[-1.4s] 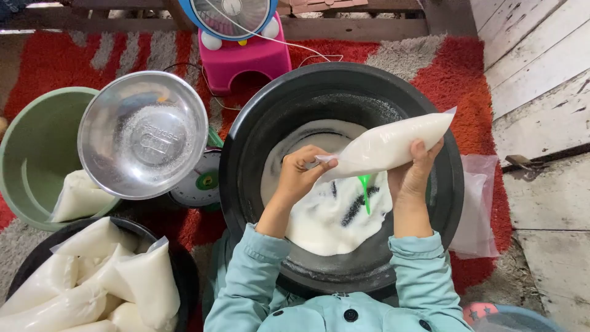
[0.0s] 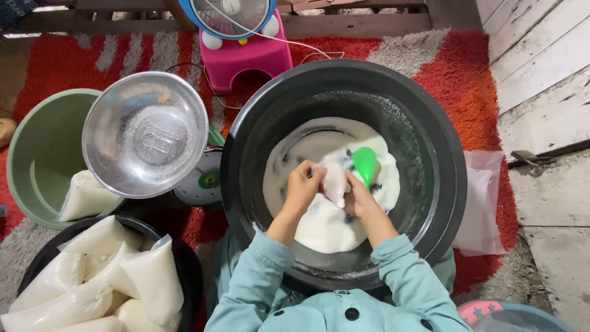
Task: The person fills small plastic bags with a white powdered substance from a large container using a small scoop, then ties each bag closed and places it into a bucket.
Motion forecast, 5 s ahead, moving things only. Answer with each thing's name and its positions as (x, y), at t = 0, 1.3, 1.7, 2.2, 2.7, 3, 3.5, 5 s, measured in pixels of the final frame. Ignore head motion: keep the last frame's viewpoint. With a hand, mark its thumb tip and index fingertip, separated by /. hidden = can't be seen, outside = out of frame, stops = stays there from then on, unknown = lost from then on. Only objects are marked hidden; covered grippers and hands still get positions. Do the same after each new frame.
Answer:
plastic bag filled with white powder: (335, 184) (321, 192) (321, 190) (321, 190) (320, 192) stops
left hand: (324, 170)/(321, 173) (311, 201)/(316, 178) (314, 189)/(308, 191) (315, 189)/(308, 191) (316, 193)/(312, 189) (317, 191)/(312, 192) (314, 183)/(311, 194) (308, 188)/(315, 191)
right hand: (348, 167)/(339, 173) (335, 192)/(339, 193) (335, 192)/(343, 192) (335, 197)/(340, 193) (331, 192)/(337, 193) (327, 200)/(329, 190) (325, 192)/(324, 191) (330, 190)/(330, 190)

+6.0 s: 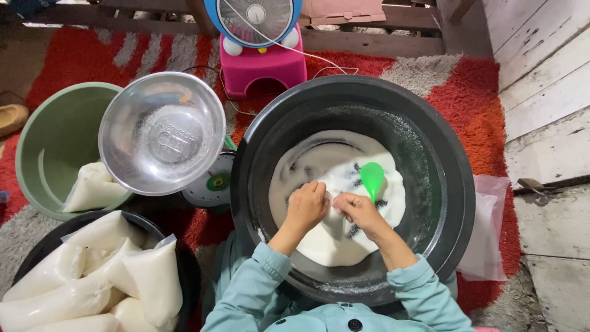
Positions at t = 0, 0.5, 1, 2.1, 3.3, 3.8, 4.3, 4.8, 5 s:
plastic bag filled with white powder: (332, 210) (325, 197) (326, 207) (333, 205) (334, 206) (332, 198) (333, 198) (337, 200) (340, 205)
left hand: (323, 197)/(321, 194) (319, 190)/(326, 182) (329, 203)/(328, 201) (328, 197)/(326, 194) (333, 201)/(329, 201) (324, 194)/(321, 197) (325, 195)/(323, 197) (336, 198)/(332, 202) (342, 202)/(338, 205)
right hand: (337, 199)/(337, 210) (336, 186)/(332, 194) (330, 203)/(332, 200) (335, 196)/(337, 193) (337, 204)/(336, 197) (343, 201)/(342, 198) (338, 201)/(340, 188) (343, 191)/(338, 192) (346, 189)/(340, 192)

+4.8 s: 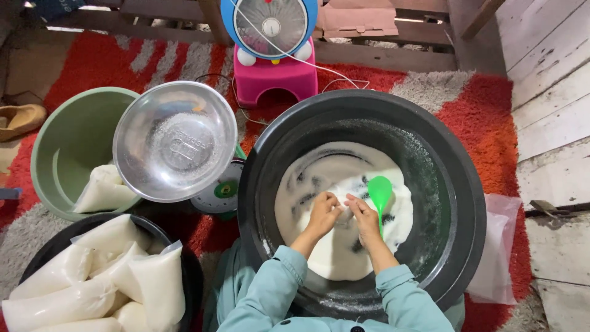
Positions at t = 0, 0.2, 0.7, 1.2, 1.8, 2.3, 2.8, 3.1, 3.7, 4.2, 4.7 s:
left hand: (342, 210)/(338, 213) (347, 214)/(344, 217) (348, 218)/(344, 220) (346, 214)/(344, 216) (346, 212)/(345, 215) (343, 215)/(341, 208) (344, 216)/(345, 203) (343, 211)/(340, 203) (344, 215)/(342, 213) (345, 214)/(340, 216) (341, 215)/(337, 214)
right hand: (349, 203)/(344, 204) (353, 201)/(346, 204) (355, 202)/(352, 204) (351, 207)/(351, 205) (358, 200)/(354, 199) (350, 216)/(344, 217) (351, 209)/(352, 204) (348, 212)/(346, 209) (351, 212)/(348, 212) (348, 212)/(346, 212) (349, 212)/(349, 205)

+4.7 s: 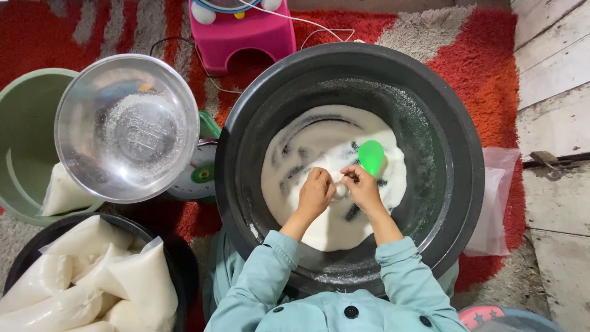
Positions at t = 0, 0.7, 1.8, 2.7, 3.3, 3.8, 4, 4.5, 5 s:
plastic bag filled with white powder: (338, 187) (334, 178) (283, 215) (66, 176) (69, 185) stops
clear empty plastic bag: hidden hidden hidden hidden hidden (484, 187) (485, 190) (481, 189) (499, 202)
left hand: (332, 185)/(328, 185) (315, 170)/(317, 179) (305, 240)/(260, 204) (66, 154)/(39, 178) (134, 228)/(96, 222) (290, 173)/(293, 158) (288, 173)/(291, 161) (292, 174)/(296, 164) (302, 178)/(305, 169)
right hand: (341, 180)/(340, 172) (330, 192)/(340, 160) (375, 180)/(365, 174) (372, 210)/(372, 203) (395, 202)/(397, 193) (493, 219)/(494, 216) (469, 223)/(477, 224) (474, 223)/(480, 226) (531, 209)/(544, 210)

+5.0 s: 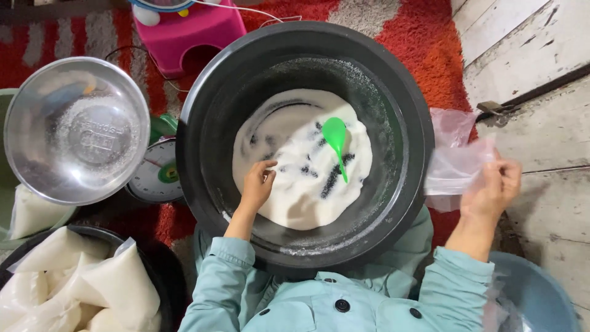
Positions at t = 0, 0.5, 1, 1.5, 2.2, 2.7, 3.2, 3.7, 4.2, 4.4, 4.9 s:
green plastic scoop: (335, 137) (335, 137) (335, 137) (335, 137) (336, 143) (339, 142) (334, 115) (270, 197) (273, 190) (303, 126) (281, 157)
clear empty plastic bag: (458, 168) (336, 184) (321, 155) (313, 152) (276, 156) (218, 149) (209, 143) (195, 132) (209, 145) (207, 144) (204, 143)
left hand: (273, 174)/(275, 164) (258, 145)/(275, 143) (293, 161)/(300, 164) (295, 162)/(293, 159) (258, 156)/(264, 158) (205, 157)/(202, 140) (197, 152)/(189, 142) (185, 154)/(178, 143) (200, 153)/(197, 139) (197, 151)/(192, 136) (195, 154)/(188, 136)
right hand: (486, 169)/(497, 169) (346, 146)/(345, 142) (352, 143)/(355, 140) (343, 145)/(355, 137) (338, 159)/(348, 159) (346, 164)/(350, 158) (336, 137)/(339, 124) (299, 192)/(280, 189) (295, 187)/(286, 183) (315, 144)/(317, 134) (306, 169)/(307, 166)

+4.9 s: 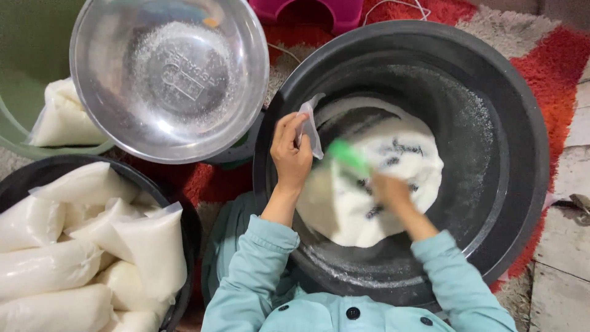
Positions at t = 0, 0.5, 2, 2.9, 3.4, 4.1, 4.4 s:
green plastic scoop: (348, 156) (317, 190) (357, 204) (381, 151) (399, 180) (347, 229) (383, 220)
clear empty plastic bag: (311, 126) (314, 131) (329, 141) (335, 144) (334, 144) (330, 153) (333, 164)
left hand: (300, 136)/(308, 117) (304, 137)/(312, 120) (318, 151)/(331, 129) (313, 151)/(338, 138) (317, 149)/(336, 134) (332, 171)/(347, 152) (345, 188)/(357, 166)
right hand: (376, 184)/(375, 178) (341, 196)/(331, 185) (382, 225)/(384, 220) (393, 178)/(395, 174) (418, 201)/(418, 193) (370, 235)/(362, 232) (411, 239)/(398, 235)

